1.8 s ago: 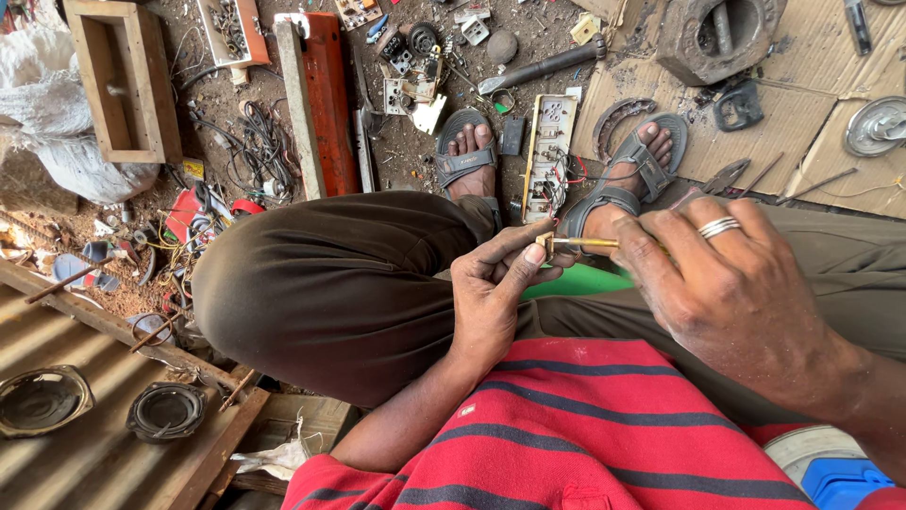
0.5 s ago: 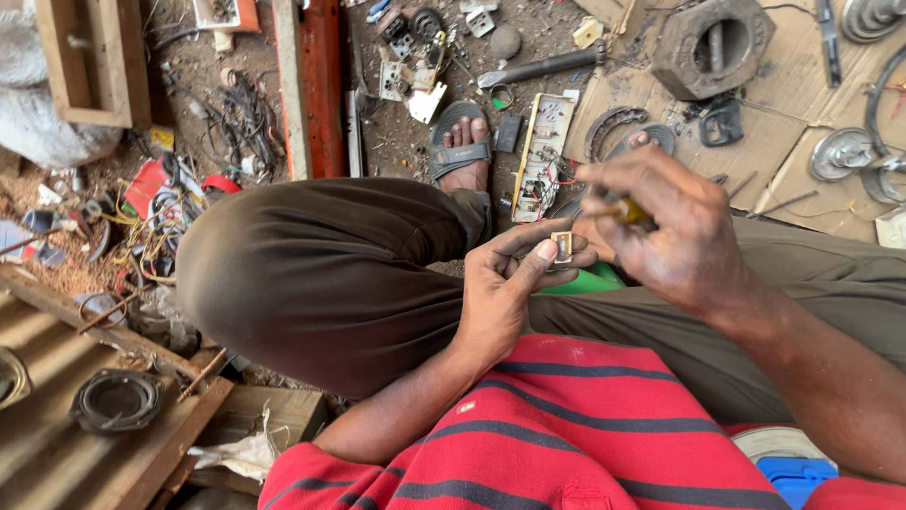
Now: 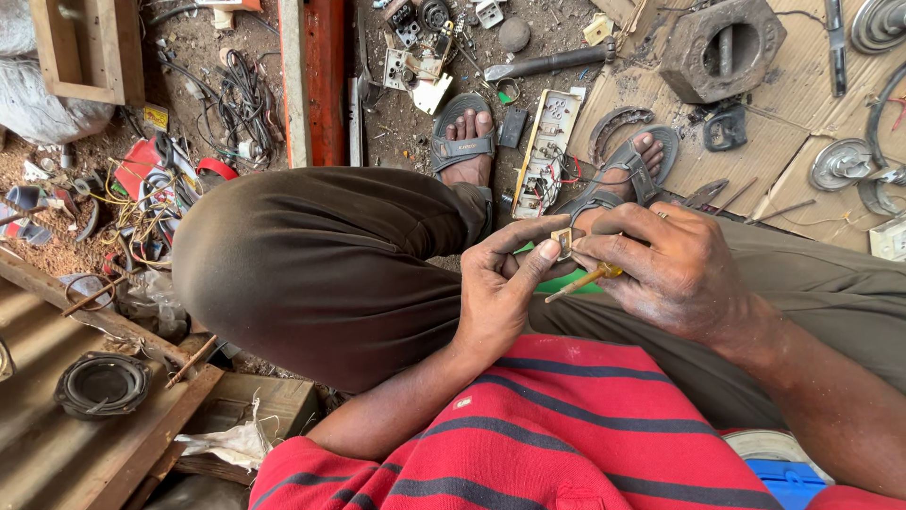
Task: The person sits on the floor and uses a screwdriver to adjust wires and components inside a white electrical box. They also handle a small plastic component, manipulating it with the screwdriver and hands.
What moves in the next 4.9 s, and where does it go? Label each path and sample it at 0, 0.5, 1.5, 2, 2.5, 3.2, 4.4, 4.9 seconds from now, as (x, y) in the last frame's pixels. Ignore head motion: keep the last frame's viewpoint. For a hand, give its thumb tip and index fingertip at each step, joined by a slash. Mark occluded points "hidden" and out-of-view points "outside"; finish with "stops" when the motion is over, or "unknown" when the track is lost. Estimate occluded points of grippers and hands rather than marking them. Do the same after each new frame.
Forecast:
yellow-handled screwdriver: (592, 276) (596, 277) (590, 235) (586, 255) (587, 281) (587, 289) (663, 248) (494, 8)
small square plastic component: (562, 242) (565, 247) (545, 232) (548, 244) (550, 269) (555, 274) (537, 253) hidden
left hand: (554, 245)/(564, 219) (555, 246)/(567, 223) (533, 231)/(549, 208) (542, 254)/(547, 223) (555, 278)/(551, 255) (557, 284)/(561, 263) (538, 251)/(556, 245) (253, 260)/(300, 260)
right hand: (594, 278)/(580, 246) (595, 282)/(583, 249) (621, 268)/(592, 230) (622, 280)/(589, 250) (611, 307)/(597, 274) (619, 309)/(601, 272) (654, 236)/(652, 206) (483, 9)/(484, 1)

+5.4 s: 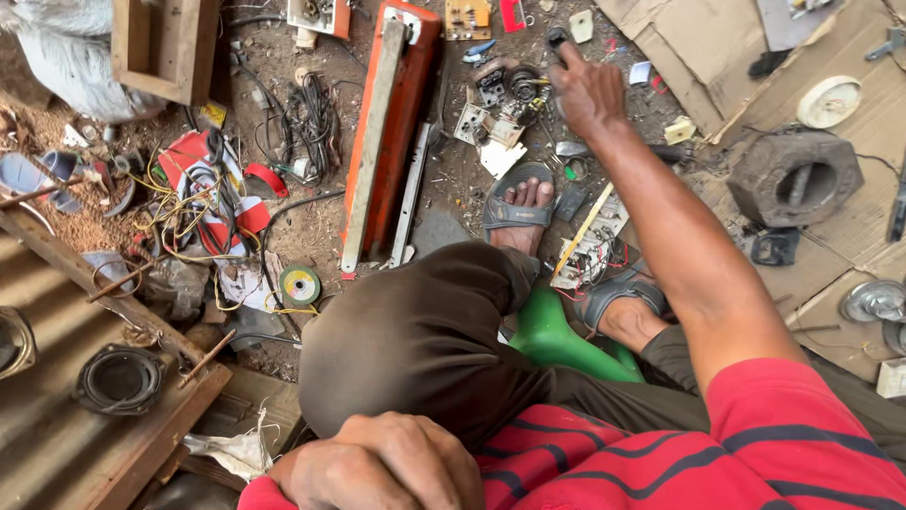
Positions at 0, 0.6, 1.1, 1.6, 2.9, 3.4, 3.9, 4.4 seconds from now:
yellow-handled screwdriver: (549, 84) (442, 30) (611, 74) (660, 233) (899, 459) (763, 445) (784, 433) (769, 416)
white electrical box with wires: (592, 238) (592, 238) (592, 238) (603, 242) (666, 337) (636, 317) (660, 317) (691, 305)
white switch with metal terminals: hidden hidden hidden hidden hidden hidden (666, 423) (646, 412)
left hand: outside (365, 491)/(405, 497) (139, 372)/(119, 344) (462, 219)/(458, 189) (705, 435)/(713, 407) (707, 421)/(695, 384) (686, 387)/(707, 364) (612, 365)/(676, 366)
right hand: (579, 77)/(567, 86) (439, 38)/(434, 25) (577, 74)/(572, 73) (649, 240)/(667, 209) (842, 451)/(886, 398) (718, 442)/(747, 386) (738, 433)/(767, 388) (729, 413)/(754, 380)

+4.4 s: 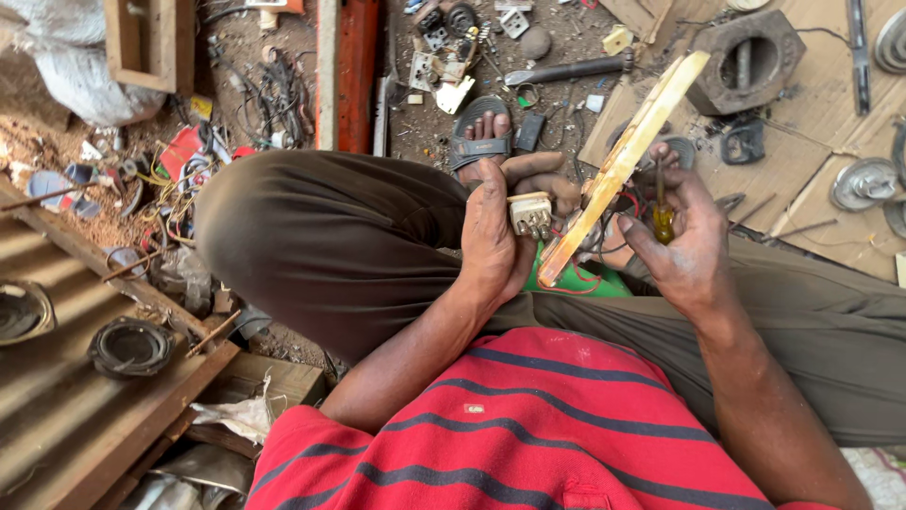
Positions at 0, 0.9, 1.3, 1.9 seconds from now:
yellow-handled screwdriver: (661, 207) (621, 273) (625, 276) (611, 265)
white electrical box with wires: (623, 167) (564, 225) (556, 213) (538, 204)
white switch with metal terminals: (529, 214) (543, 223) (546, 233) hidden
left hand: (483, 167)/(551, 164) (530, 182)/(564, 175) (539, 196)/(565, 171) (552, 214)/(577, 180)
right hand: (625, 215)/(641, 175) (615, 279)/(614, 251) (621, 280)/(615, 255) (623, 291)/(606, 250)

